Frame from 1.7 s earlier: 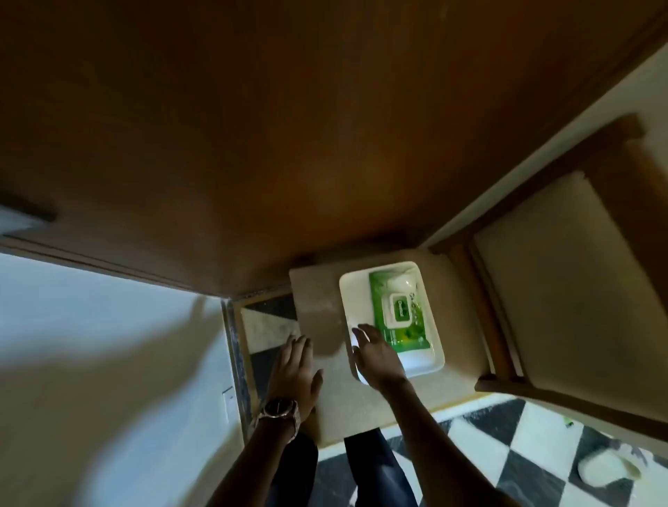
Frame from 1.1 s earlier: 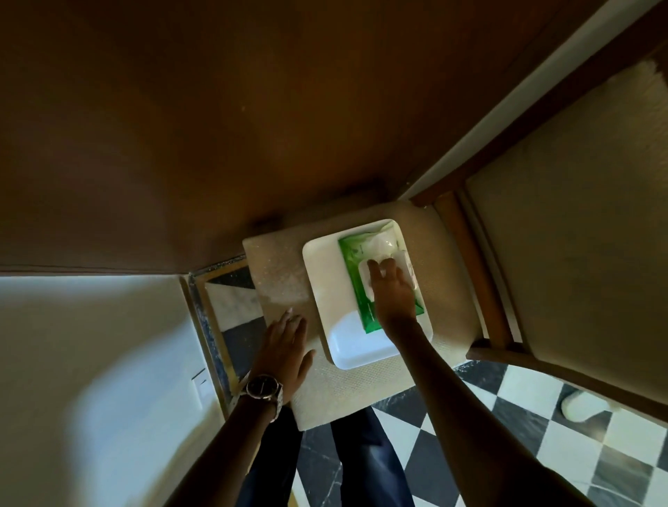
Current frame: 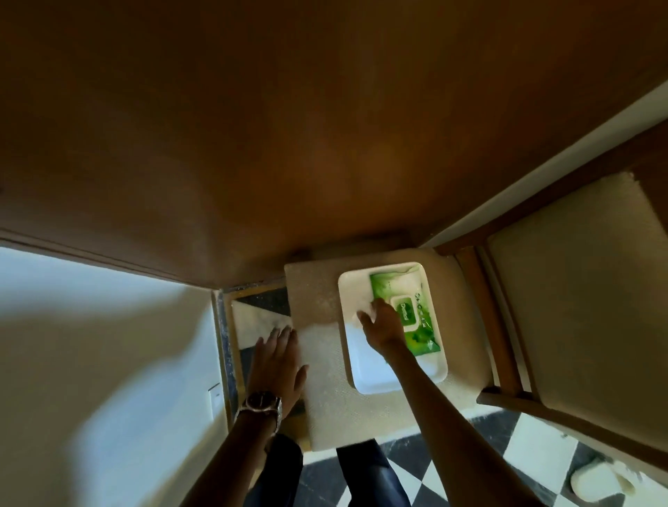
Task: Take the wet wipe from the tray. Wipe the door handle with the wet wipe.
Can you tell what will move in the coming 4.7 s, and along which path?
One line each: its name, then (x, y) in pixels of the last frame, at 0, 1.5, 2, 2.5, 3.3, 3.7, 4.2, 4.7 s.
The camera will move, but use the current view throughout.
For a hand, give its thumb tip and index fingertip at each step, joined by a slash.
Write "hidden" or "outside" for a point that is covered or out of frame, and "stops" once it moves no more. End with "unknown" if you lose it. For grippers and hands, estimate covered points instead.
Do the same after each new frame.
right hand: (358, 309)/(368, 306) outside outside outside outside outside outside outside

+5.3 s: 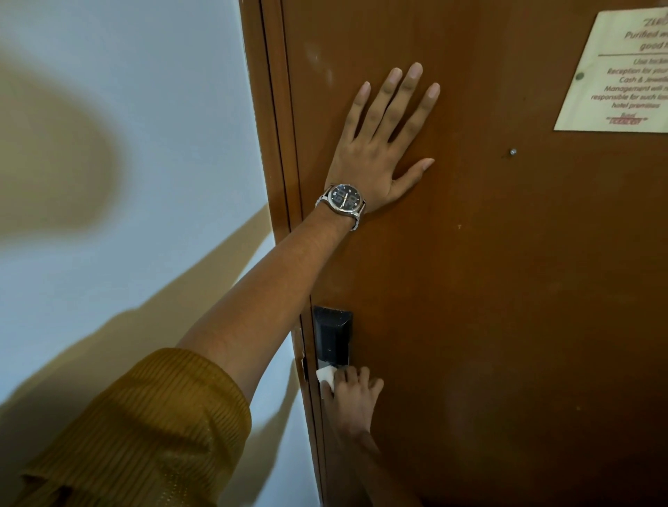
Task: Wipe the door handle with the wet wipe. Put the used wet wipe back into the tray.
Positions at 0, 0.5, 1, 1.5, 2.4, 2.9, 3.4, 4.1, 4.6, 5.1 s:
white wet wipe: (327, 375) (344, 391) (348, 393) (325, 384) (360, 396) (328, 387) (353, 397) (372, 396) (389, 412) outside
left hand: (428, 147)/(416, 87) (427, 145)/(414, 87) (426, 144)/(413, 86) (427, 146)/(416, 86) (428, 146)/(417, 85) (425, 152)/(416, 92) (427, 146)/(416, 85) (426, 149)/(414, 91) (434, 211)/(404, 163) outside
right hand: (325, 387)/(340, 386) (353, 413)/(358, 397) (351, 402)/(347, 379) (331, 394)/(342, 380) (380, 420)/(372, 397) (335, 394)/(337, 387) (378, 419)/(362, 385) (383, 406)/(374, 374) (382, 428)/(379, 412) outside

